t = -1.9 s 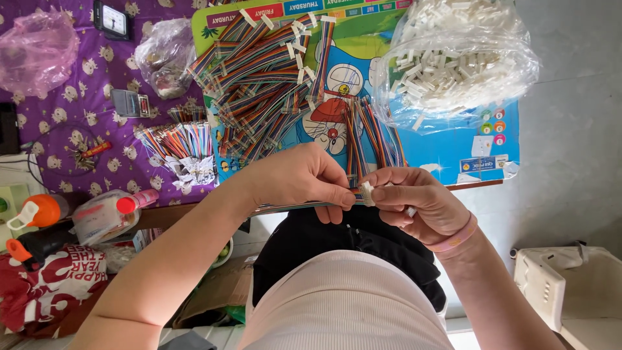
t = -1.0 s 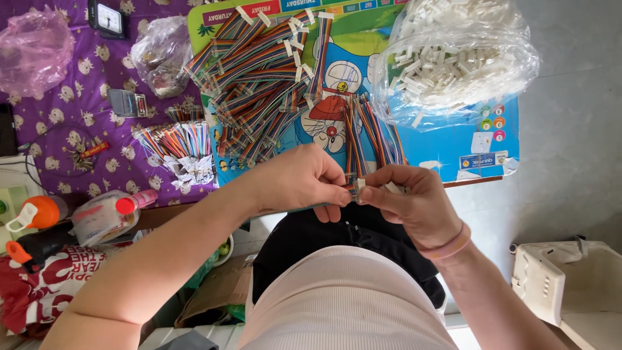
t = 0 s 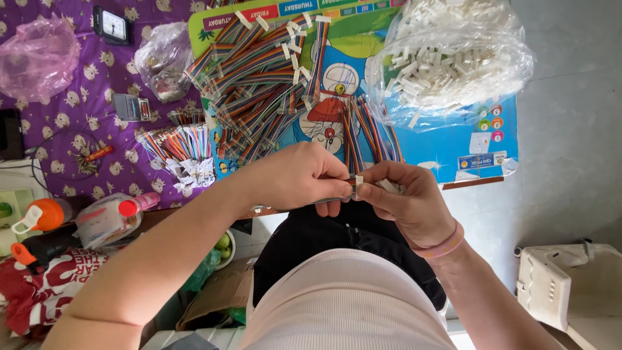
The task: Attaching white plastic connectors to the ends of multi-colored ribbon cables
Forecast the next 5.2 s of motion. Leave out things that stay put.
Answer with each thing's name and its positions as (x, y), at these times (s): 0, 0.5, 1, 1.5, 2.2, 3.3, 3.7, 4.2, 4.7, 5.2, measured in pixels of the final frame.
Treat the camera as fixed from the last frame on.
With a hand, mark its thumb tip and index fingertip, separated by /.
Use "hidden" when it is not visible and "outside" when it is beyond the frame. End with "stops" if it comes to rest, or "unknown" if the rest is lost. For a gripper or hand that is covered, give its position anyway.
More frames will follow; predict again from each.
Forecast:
multi-colored ribbon cable: (311, 202) (336, 183) (298, 172) (280, 147) hidden hidden hidden hidden hidden hidden
multi-colored ribbon cable: hidden hidden hidden hidden hidden (333, 165) (346, 159) (344, 136) (338, 143) (344, 177)
white plastic connector: (359, 186) (356, 181) (361, 174) (341, 149) hidden hidden hidden hidden hidden hidden
left hand: (346, 190)/(343, 214) (346, 185)/(337, 194) (349, 179)/(347, 180) (324, 151)/(328, 152) (373, 163)/(372, 172) (335, 145)/(338, 145) (327, 112)/(330, 110) (368, 158)/(372, 152) (331, 109)/(343, 105) (363, 130)/(369, 140)
right hand: (361, 191)/(359, 187) (357, 183)/(356, 179) (364, 178)/(357, 175) (371, 177)/(364, 183) (370, 166)/(376, 174) (362, 190)/(344, 205) (369, 184)/(356, 197) (355, 187)/(356, 202) (356, 195)/(370, 216) (391, 164)/(372, 172)

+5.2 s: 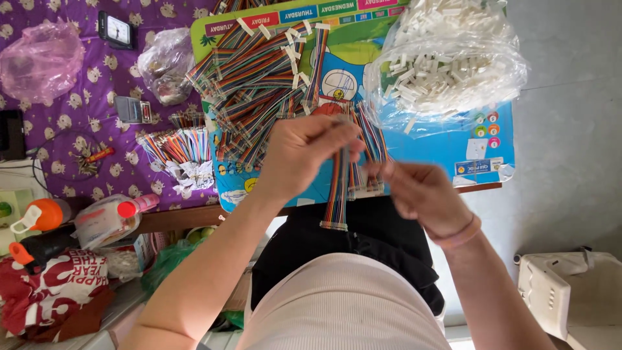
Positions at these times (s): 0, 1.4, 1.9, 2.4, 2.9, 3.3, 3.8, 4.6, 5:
multi-colored ribbon cable: (339, 177) (324, 202) (311, 204) (312, 207) (310, 208) (307, 201) (303, 196) (306, 203) (305, 202)
white plastic connector: hidden hidden (363, 157) (362, 181) (367, 186) (367, 190) (365, 190) (359, 191) (358, 189)
handful of white plastic connectors: hidden (376, 181) (376, 179) (380, 188) (385, 199) (391, 202) (390, 196) (389, 187) (390, 187)
left hand: (357, 131)/(364, 141) (360, 167)/(359, 168) (351, 187)/(352, 192) (353, 192)/(353, 196) (354, 203)/(353, 207) (356, 198)/(353, 204) (351, 194)/(348, 199) (347, 200)/(347, 207) (347, 201)/(345, 209)
right hand: (387, 166)/(367, 174) (370, 142)/(359, 143) (366, 157)/(348, 143) (362, 179)/(356, 167) (373, 184)/(361, 176) (376, 190)/(362, 180) (371, 193)/(361, 181) (361, 196)/(354, 187) (361, 195)/(356, 190)

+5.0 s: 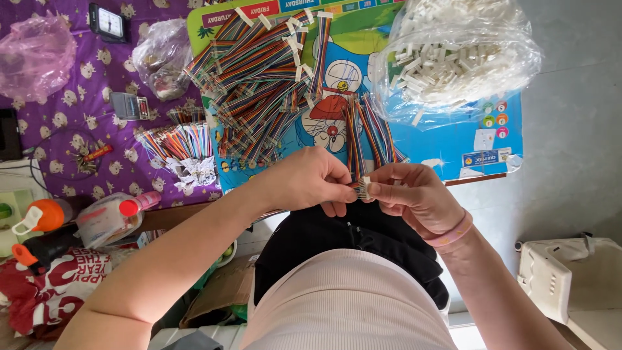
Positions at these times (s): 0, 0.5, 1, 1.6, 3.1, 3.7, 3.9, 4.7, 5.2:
multi-colored ribbon cable: (311, 201) (314, 203) (321, 199) (346, 176) (257, 97) stops
multi-colored ribbon cable: hidden hidden hidden hidden (351, 123) (344, 163) (345, 198) (318, 205) (318, 207)
white plastic connector: (365, 187) (363, 186) (364, 187) (365, 175) (281, 67) stops
white plastic connector: hidden hidden hidden hidden hidden hidden hidden (368, 163) (368, 187)
handful of white plastic connectors: (397, 183) (395, 187) (398, 189) (395, 179) hidden hidden hidden (379, 178) (386, 205)
left hand: (354, 198)/(352, 207) (354, 194)/(353, 206) (351, 194)/(350, 212) (357, 179)/(344, 195) (370, 159)/(378, 159) (344, 118)/(355, 119) (375, 169)/(374, 173) (354, 179)/(356, 182) (363, 196)/(362, 199)
right hand: (367, 191)/(362, 186) (361, 193)/(360, 185) (365, 191)/(363, 185) (361, 179)/(362, 173) (358, 176)/(360, 184) (369, 192)/(362, 202) (374, 143)/(364, 150) (376, 170)/(365, 148) (368, 194)/(359, 183)

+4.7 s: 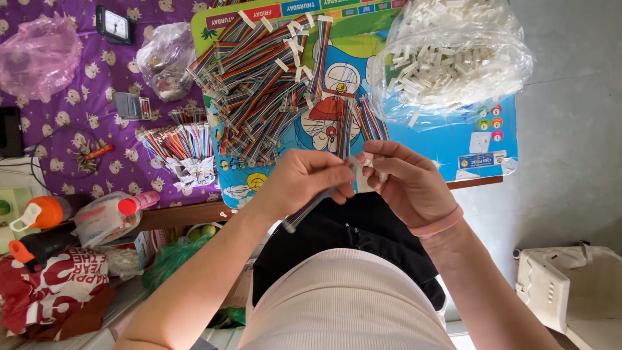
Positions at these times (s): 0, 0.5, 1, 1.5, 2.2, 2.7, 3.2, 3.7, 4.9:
multi-colored ribbon cable: (317, 199) (316, 199) (305, 194) (304, 188) (302, 190) (308, 198) (311, 201) (312, 198) (334, 192)
white plastic connector: (367, 159) (366, 183) (364, 186) (364, 187) (363, 190) (366, 196) (362, 194) (362, 189) (355, 196)
handful of white plastic connectors: (377, 175) (384, 202) hidden hidden (390, 184) (396, 186) (392, 187) (389, 186) (379, 193)
left hand: (353, 173)/(355, 177) (361, 190)/(360, 193) (353, 194)/(351, 198) (352, 191)/(351, 195) (348, 192)/(351, 198) (351, 199)/(355, 203) (350, 200)/(352, 206) (350, 195)/(348, 208) (341, 198)/(338, 216)
right hand: (375, 166)/(364, 145) (366, 191)/(358, 180) (370, 190)/(361, 177) (370, 191)/(360, 177) (367, 193)/(360, 187) (368, 199)/(366, 194) (363, 196)/(361, 190) (361, 193)/(361, 188) (354, 201)/(354, 197)

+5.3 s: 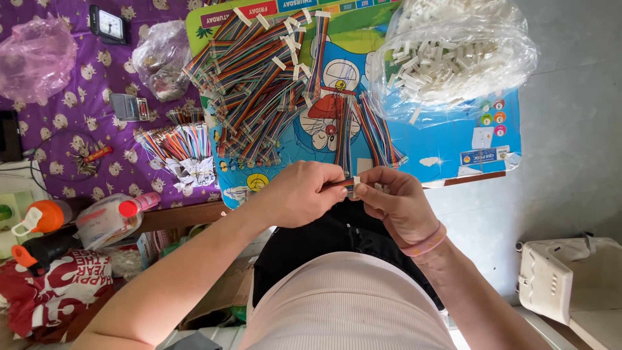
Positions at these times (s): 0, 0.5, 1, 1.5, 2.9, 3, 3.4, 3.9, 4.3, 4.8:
multi-colored ribbon cable: (335, 185) (332, 192) (337, 183) (335, 181) (270, 98) stops
multi-colored ribbon cable: (343, 136) (343, 136) (343, 136) (343, 136) (347, 133) (344, 125) (328, 142) (328, 195) (328, 195) (313, 193)
white plastic connector: (356, 186) (350, 186) (354, 186) (352, 182) (294, 64) stops
handful of white plastic connectors: (379, 187) hidden hidden hidden hidden hidden hidden hidden hidden (372, 171)
left hand: (345, 190)/(336, 200) (342, 185)/(336, 206) (343, 184)/(332, 189) (339, 184)/(329, 192) (358, 166)/(364, 166) (357, 157)/(362, 157) (330, 116)/(339, 118) (365, 164)/(364, 169) (363, 162)/(367, 163) (347, 172)/(352, 176)
right hand: (353, 190)/(353, 187) (348, 187)/(348, 187) (352, 186)/(353, 184) (350, 183)/(350, 182) (356, 176)/(354, 179) (354, 176)/(354, 181) (352, 193)/(352, 198) (360, 136)/(350, 145) (367, 138)/(361, 149) (374, 166)/(361, 137)

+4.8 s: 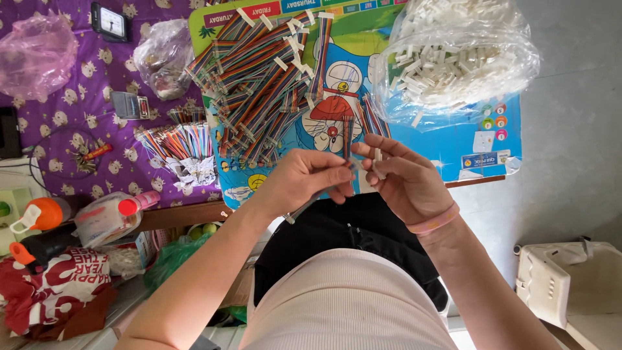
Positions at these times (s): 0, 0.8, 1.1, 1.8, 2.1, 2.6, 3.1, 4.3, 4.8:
multi-colored ribbon cable: (317, 194) (320, 203) (320, 199) (313, 197) (312, 198) (310, 198) (308, 202) stops
white plastic connector: (377, 156) (365, 179) (357, 177) (368, 185) (368, 185) (370, 193) stops
handful of white plastic connectors: (375, 173) (384, 198) (383, 180) hidden hidden hidden hidden hidden hidden
left hand: (351, 174)/(355, 178) (357, 189)/(361, 192) (361, 193)/(362, 196) (355, 195)/(355, 198) (356, 195)/(359, 199) (355, 199)/(357, 203) stops
right hand: (377, 168)/(364, 139) (363, 182)/(356, 173) (361, 187)/(349, 172) (374, 193)/(361, 176) (374, 191)/(361, 174) (375, 196)/(360, 181) (373, 202)/(363, 186) (372, 197)/(355, 179) (370, 197)/(357, 182)

